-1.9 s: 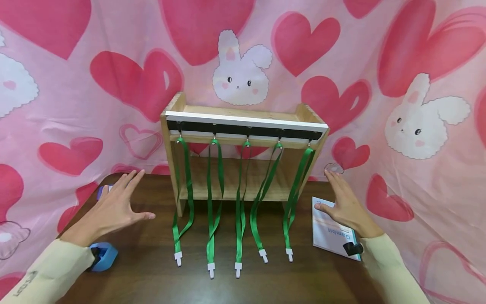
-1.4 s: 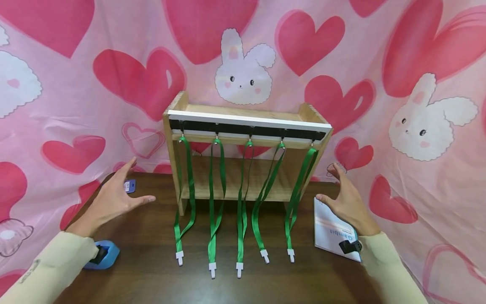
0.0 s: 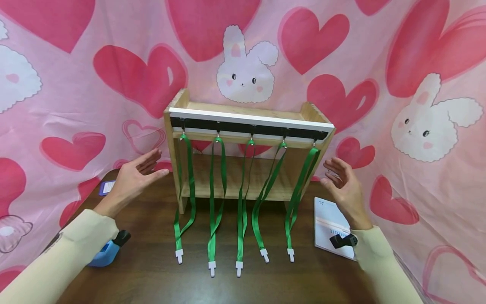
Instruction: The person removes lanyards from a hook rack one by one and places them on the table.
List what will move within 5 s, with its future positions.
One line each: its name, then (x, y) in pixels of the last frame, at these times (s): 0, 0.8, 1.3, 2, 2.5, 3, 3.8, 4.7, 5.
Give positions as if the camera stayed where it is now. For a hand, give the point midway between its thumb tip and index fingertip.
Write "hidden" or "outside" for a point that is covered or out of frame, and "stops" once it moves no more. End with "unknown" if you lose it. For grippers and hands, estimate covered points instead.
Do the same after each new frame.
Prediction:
left hand: (159, 160) (171, 154) stops
right hand: (328, 168) (325, 166) (325, 164) (316, 153) stops

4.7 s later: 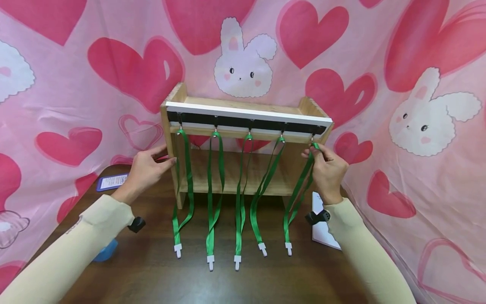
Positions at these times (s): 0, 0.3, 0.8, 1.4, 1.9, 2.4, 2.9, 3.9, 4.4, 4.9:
green lanyard with white clip: (296, 191) (297, 192) (299, 197) (300, 208) (298, 219) (293, 225) (292, 226) stops
right hand: (312, 143) (313, 146) (315, 157) (310, 182) (304, 197) (295, 204) (295, 204) (292, 206) (294, 203) (299, 192)

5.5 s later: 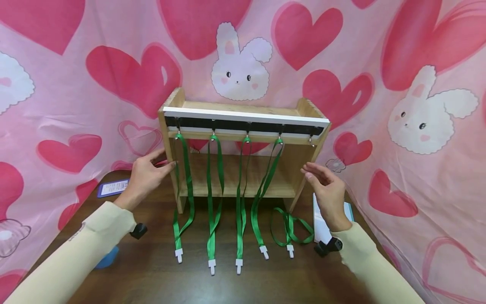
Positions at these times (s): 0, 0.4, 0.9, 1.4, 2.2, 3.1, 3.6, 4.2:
right hand: (309, 169) (307, 151) (291, 145) (282, 144) (274, 147) stops

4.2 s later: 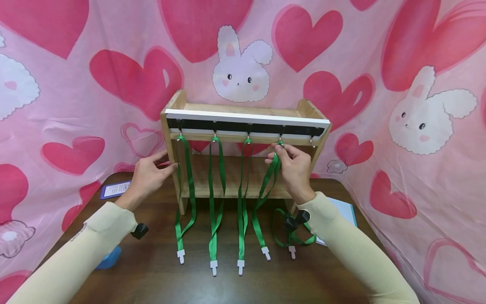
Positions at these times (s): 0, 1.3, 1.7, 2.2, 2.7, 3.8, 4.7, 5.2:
green lanyard with white clip: (263, 195) (268, 199) (270, 206) (270, 214) (264, 230) (259, 237) stops
right hand: (274, 145) (277, 157) (278, 169) (275, 185) (269, 204) (263, 219) (265, 216) (268, 212)

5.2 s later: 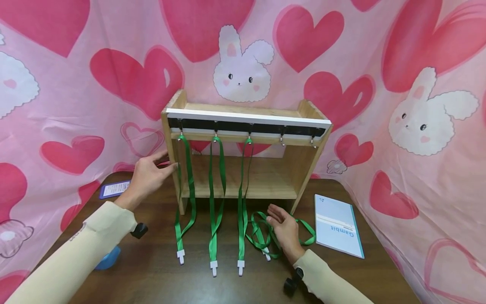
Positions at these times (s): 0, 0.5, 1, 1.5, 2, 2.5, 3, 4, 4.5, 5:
right hand: (268, 212) (272, 205) (278, 186) (278, 164) (265, 151) (255, 149) (250, 145) (240, 147) stops

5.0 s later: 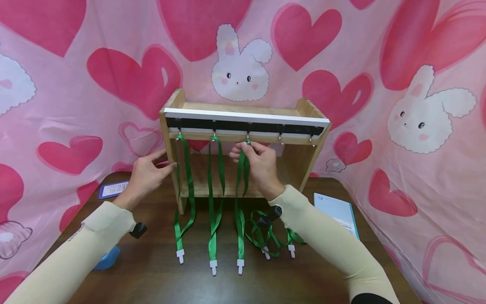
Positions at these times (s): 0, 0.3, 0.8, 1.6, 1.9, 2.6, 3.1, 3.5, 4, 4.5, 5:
green lanyard with white clip: (239, 200) (241, 200) (242, 201) (244, 210) (246, 221) (236, 240) (234, 247) stops
right hand: (238, 144) (238, 145) (242, 153) (246, 179) (243, 194) (232, 226) (227, 233) (230, 228) (235, 225) (237, 222) (238, 221)

